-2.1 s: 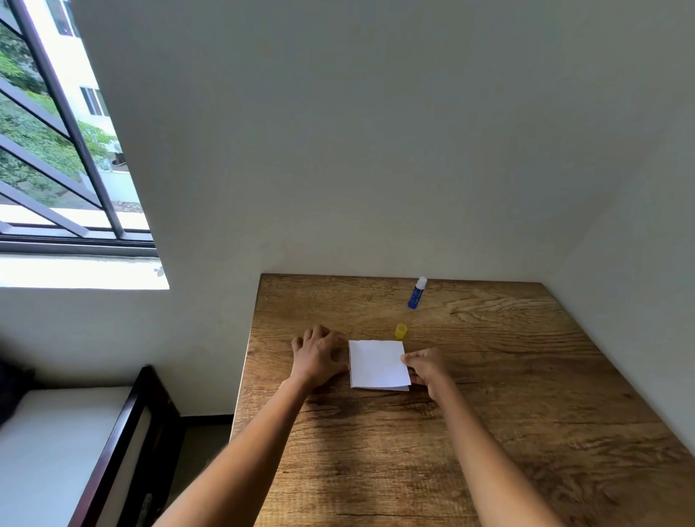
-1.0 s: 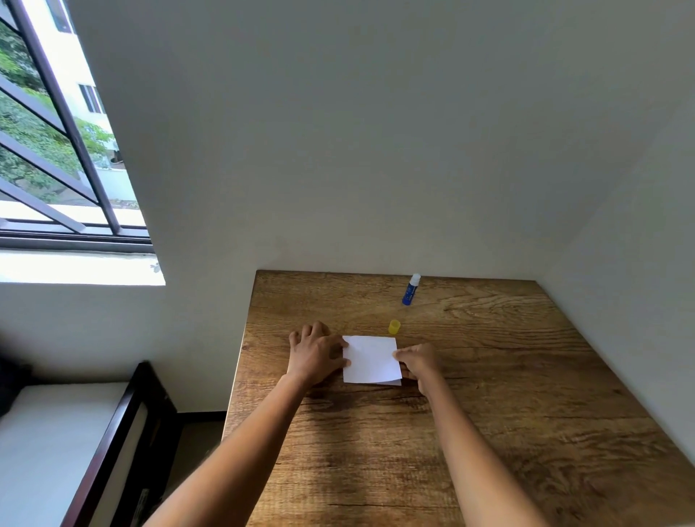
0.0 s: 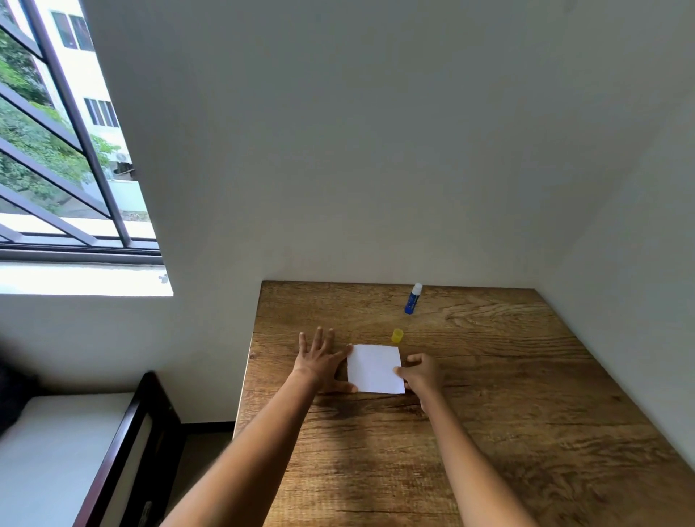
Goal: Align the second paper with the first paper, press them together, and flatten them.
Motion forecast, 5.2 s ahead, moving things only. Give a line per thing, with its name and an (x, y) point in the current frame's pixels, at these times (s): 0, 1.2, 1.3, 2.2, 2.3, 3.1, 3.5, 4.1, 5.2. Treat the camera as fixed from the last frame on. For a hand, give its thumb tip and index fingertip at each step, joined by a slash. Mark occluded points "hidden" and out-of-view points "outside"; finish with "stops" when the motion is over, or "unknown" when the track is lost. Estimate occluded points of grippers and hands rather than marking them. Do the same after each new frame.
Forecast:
right hand: (395, 370)/(409, 362) (357, 389)/(363, 369) (378, 389)/(387, 369) (356, 354)/(356, 342) (367, 355)/(370, 344) (389, 355)/(409, 366) (392, 361)/(396, 366) (363, 358)/(372, 343) (357, 378)/(363, 355)

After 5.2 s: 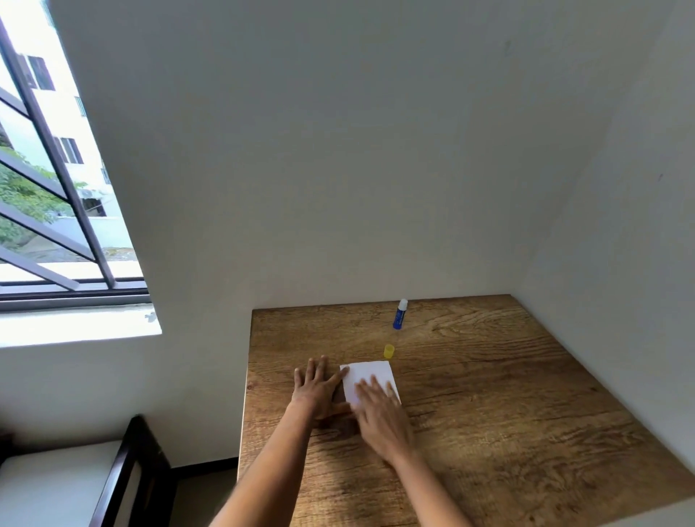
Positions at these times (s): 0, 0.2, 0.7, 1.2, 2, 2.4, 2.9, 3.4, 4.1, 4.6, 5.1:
white paper square: (368, 378) (368, 378) (368, 378) (371, 385) (372, 385) (368, 376) (377, 356) (380, 366) (393, 384) (457, 361) (457, 346)
left hand: (351, 405)/(344, 363) (352, 405)/(343, 364) (352, 404)/(344, 366) (346, 376)/(338, 374) (348, 401)/(337, 367) (358, 383)/(337, 366) (356, 352)/(354, 358) (369, 383)/(368, 384) (368, 365)/(368, 368) (434, 355)/(428, 352) (447, 341)/(432, 324)
right hand: (355, 397)/(359, 374) (377, 406)/(384, 383) (393, 406)/(399, 387) (381, 397)/(400, 378) (381, 395)/(407, 381) (381, 377)/(381, 380) (380, 382)/(385, 378) (375, 390)/(379, 395) (417, 387)/(417, 387) (484, 365)/(482, 367) (478, 341)/(479, 345)

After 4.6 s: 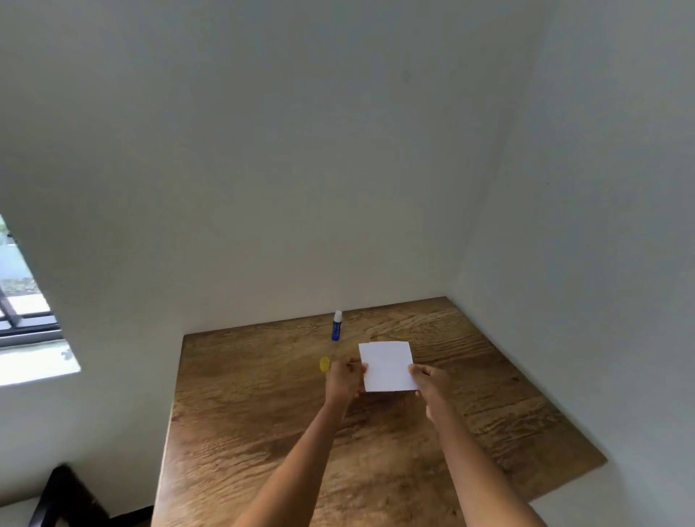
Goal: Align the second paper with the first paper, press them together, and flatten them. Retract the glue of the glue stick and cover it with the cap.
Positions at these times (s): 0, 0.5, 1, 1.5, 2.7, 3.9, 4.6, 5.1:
white paper square: (388, 366) (395, 349) stops
blue glue stick: (337, 326) (337, 326) (337, 326) (341, 315) (298, 324) (310, 267) (309, 262) (313, 261)
left hand: (363, 363)/(360, 361) (382, 347)/(368, 332) (349, 334)/(349, 327) (331, 330)/(322, 316) (302, 321)/(309, 315) (314, 262)/(319, 256) (313, 255)/(318, 250) (318, 255)/(322, 248)
right hand: (410, 367)/(411, 369) (411, 344)/(414, 348) (357, 336)/(365, 324) (335, 323)/(334, 323) (291, 345)/(288, 339) (299, 283)/(310, 278) (298, 276)/(302, 278) (306, 276)/(310, 275)

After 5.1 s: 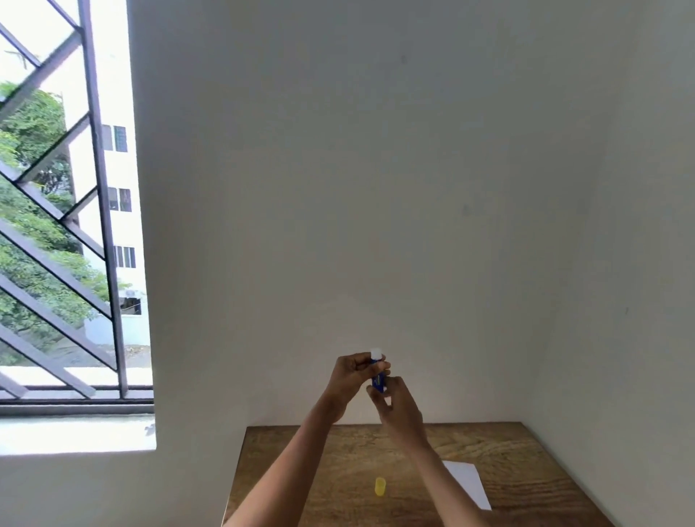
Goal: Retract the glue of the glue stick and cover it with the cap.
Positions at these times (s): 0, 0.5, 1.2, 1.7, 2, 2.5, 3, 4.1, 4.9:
blue glue stick: (377, 371) (377, 370) (380, 368) (377, 368) (372, 370) (365, 371) (363, 384) (359, 434) (368, 443)
yellow glue stick cap: (380, 486) (380, 486) (380, 486) (380, 486) (380, 486) (380, 486) (380, 486) (380, 483) (380, 445)
left hand: (383, 366)/(386, 360) (382, 365)/(387, 360) (385, 366)/(388, 359) (382, 369)/(386, 358) (376, 368)/(380, 359) (368, 370)/(372, 363) (366, 380)/(369, 374) (365, 442)/(363, 429) (372, 441)/(374, 445)
right hand: (370, 386)/(373, 384) (374, 380)/(371, 393) (370, 384)/(381, 381) (371, 384)/(379, 377) (368, 389)/(366, 376) (364, 391)/(358, 384) (361, 401)/(355, 406) (370, 485)/(383, 448) (383, 401)/(384, 396)

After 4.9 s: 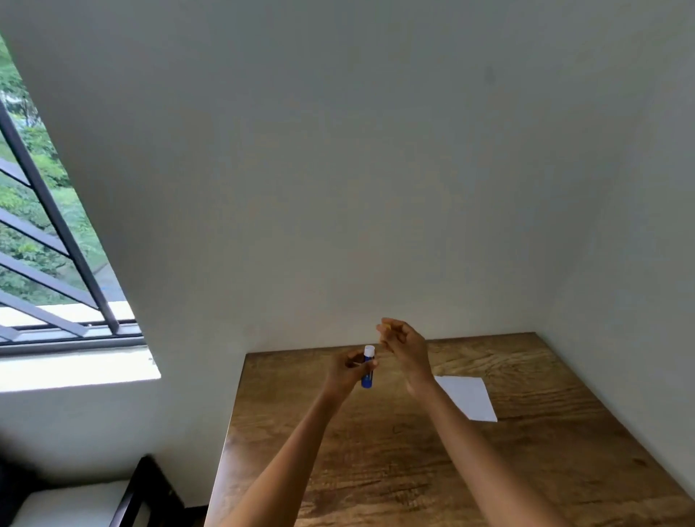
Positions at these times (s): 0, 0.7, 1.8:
blue glue stick: (367, 367) (377, 361) (394, 384)
yellow glue stick cap: (380, 369) (379, 337) (394, 370)
left hand: (371, 364)/(373, 369) (383, 357)/(386, 354) (395, 384)/(397, 373)
right hand: (381, 326)/(382, 320) (371, 339)/(379, 334) (395, 382)/(394, 371)

